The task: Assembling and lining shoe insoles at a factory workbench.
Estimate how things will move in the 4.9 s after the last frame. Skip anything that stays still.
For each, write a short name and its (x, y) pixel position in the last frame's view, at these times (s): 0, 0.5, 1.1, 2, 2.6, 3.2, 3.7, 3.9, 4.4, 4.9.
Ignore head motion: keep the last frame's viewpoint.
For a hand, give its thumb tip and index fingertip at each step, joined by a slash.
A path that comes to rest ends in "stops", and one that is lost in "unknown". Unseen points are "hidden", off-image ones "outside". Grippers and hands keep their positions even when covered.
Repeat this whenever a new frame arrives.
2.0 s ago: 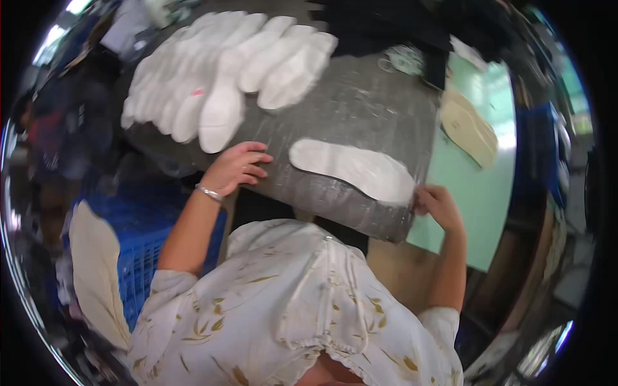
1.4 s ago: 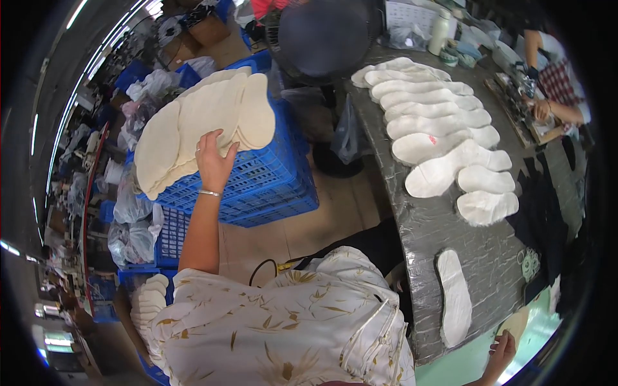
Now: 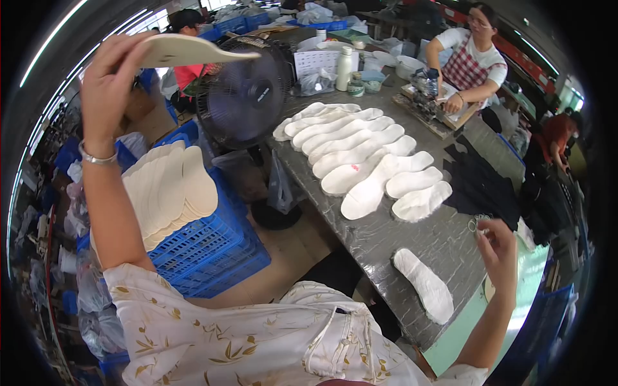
beige foam insole marked 5: (188, 51) (482, 232) (452, 278) (428, 285) (426, 281) (425, 283) (426, 282) (426, 283) (421, 285) (415, 290)
left hand: (138, 52)/(147, 37) (461, 187)/(474, 150) (405, 255)/(406, 251) (387, 266)/(387, 244) (389, 264)/(391, 243) (388, 264)/(393, 251) (386, 263)/(391, 255) (385, 263)/(390, 255) (383, 262)/(386, 256) (378, 262)/(381, 257)
right hand: (478, 236)/(480, 225) (477, 216)/(492, 189) (478, 317)/(482, 314) (460, 332)/(459, 334) (462, 324)/(460, 331) (462, 327)/(459, 332) (463, 325)/(462, 330) (467, 325)/(465, 330) (458, 325)/(457, 328) (449, 331)/(447, 334)

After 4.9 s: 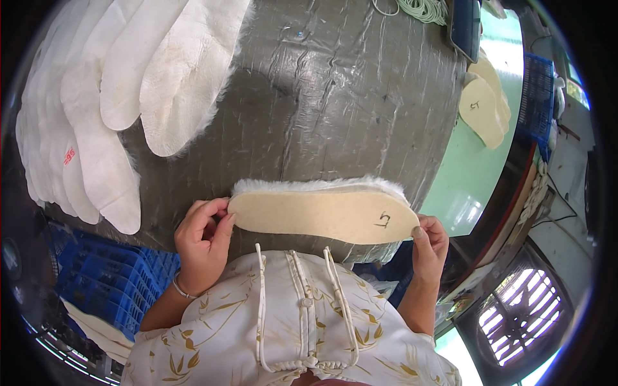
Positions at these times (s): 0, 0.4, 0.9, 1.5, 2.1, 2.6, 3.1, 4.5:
white fleece insole liner: (319, 185) (319, 185) (319, 185) (319, 185) (319, 185) (319, 185) (319, 185) (348, 269)
beige foam insole marked 5: (323, 214) (320, 214) (320, 212) (319, 209) (320, 197) (282, 159) (321, 183) (394, 289)
left hand: (231, 217)/(228, 204) (224, 217)/(222, 205) (219, 219)/(217, 206) (204, 212)/(203, 201) (197, 199)/(187, 184) (185, 183)/(181, 168) (261, 222)/(261, 191) (353, 355)/(423, 200)
right hand: (416, 230)/(414, 228) (409, 227)/(407, 223) (403, 223)/(403, 218) (396, 217)/(394, 214) (391, 209)/(397, 207) (406, 201)/(403, 195) (399, 214)/(398, 196) (448, 284)/(460, 300)

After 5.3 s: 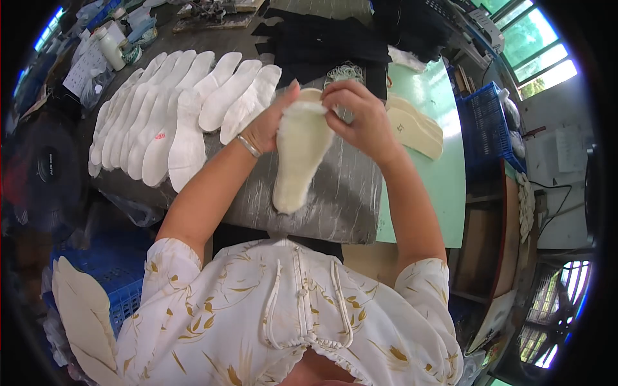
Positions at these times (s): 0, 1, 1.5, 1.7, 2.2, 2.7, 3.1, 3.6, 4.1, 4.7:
white fleece insole liner: (301, 154) (302, 165) (303, 164) (296, 160) (293, 165) (316, 171) (298, 185) (301, 193) (290, 186) (278, 185)
beige foam insole marked 5: (309, 95) (325, 119) (318, 131) (309, 131) (309, 141) (316, 161) (304, 175) (306, 185) (291, 177) (277, 175)
left hand: (288, 81)/(324, 100) (306, 116)/(318, 123) (292, 137)/(304, 130) (277, 135)/(290, 130) (273, 143)/(286, 137) (285, 170)/(294, 157) (289, 181)/(302, 173) (294, 190)/(307, 182) (270, 188)/(270, 161) (256, 177)/(259, 171)
right hand: (327, 112)/(329, 105) (333, 138)/(337, 130) (325, 156)/(333, 141) (329, 159)/(339, 142) (323, 156)/(328, 140) (354, 172)/(349, 161) (342, 191)/(344, 173) (331, 194)/(331, 184) (338, 193)/(337, 187) (304, 185)/(306, 174)

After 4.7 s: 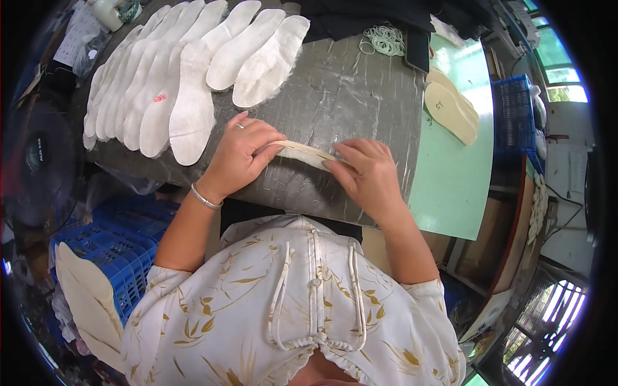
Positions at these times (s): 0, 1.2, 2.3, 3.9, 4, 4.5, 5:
white fleece insole liner: (301, 157) (323, 157) (341, 150) (280, 101) (284, 106) (298, 110) (322, 95)
beige foam insole marked 5: (303, 149) (328, 146) (353, 136) (290, 90) (291, 91) (306, 97) (320, 103)
left hand: (276, 149)/(280, 142) (306, 168)/(316, 135) (302, 138)/(335, 123) (246, 71)/(259, 58) (251, 80)/(263, 61) (254, 72)/(267, 67) (291, 59)/(319, 78)
right hand: (334, 163)/(338, 150) (364, 160)/(361, 151) (396, 162)/(406, 136) (339, 134)/(329, 125) (337, 139)/(330, 128) (358, 136)/(344, 139) (385, 125)/(368, 124)

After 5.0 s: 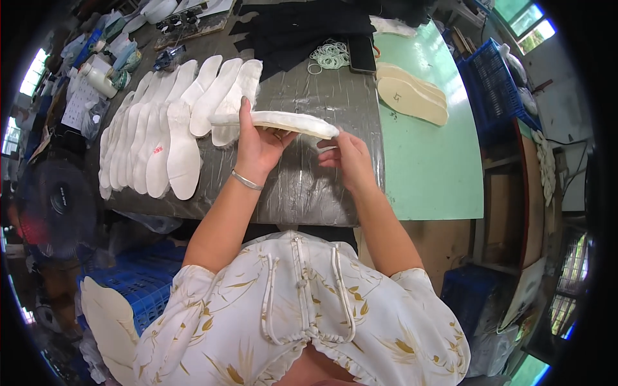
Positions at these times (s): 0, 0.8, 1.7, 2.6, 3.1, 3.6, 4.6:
white fleece insole liner: (277, 120) (246, 115) (249, 89) (339, 96) (435, 103) (404, 92) hidden
beige foam insole marked 5: (277, 127) (243, 123) (237, 95) (338, 115) (432, 115) (406, 108) (419, 106)
left hand: (242, 99)/(275, 107) (261, 101)/(264, 107) (310, 108)/(292, 94) (336, 143)/(297, 96) (299, 172)/(284, 139) (294, 178)/(282, 147) (224, 192)/(210, 181)
right hand: (337, 129)/(325, 133) (295, 134)/(295, 124) (246, 107)/(246, 91) (366, 103)/(365, 90) (464, 121)/(463, 112) (415, 128)/(435, 109) (251, 146)/(249, 138)

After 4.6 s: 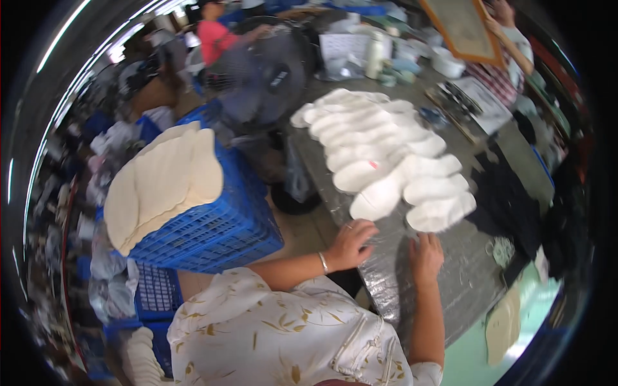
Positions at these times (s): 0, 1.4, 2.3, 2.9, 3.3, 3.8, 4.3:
white fleece insole liner: (441, 212) (475, 188) (415, 293) (415, 299) stops
beige foam insole: hidden hidden hidden hidden (120, 212) (115, 213) (99, 166)
left hand: (369, 246)/(374, 230) (413, 213)/(417, 205) (411, 236)/(419, 225) (353, 235)/(358, 223) (245, 217)/(240, 207) (135, 229)/(127, 228) (81, 150)/(78, 155)
right hand: (413, 242)/(419, 237) (498, 180)/(498, 181) (427, 346)/(432, 335) (434, 342)/(426, 348) (466, 348)/(457, 348) (482, 292)/(478, 292) (468, 294)/(468, 291)

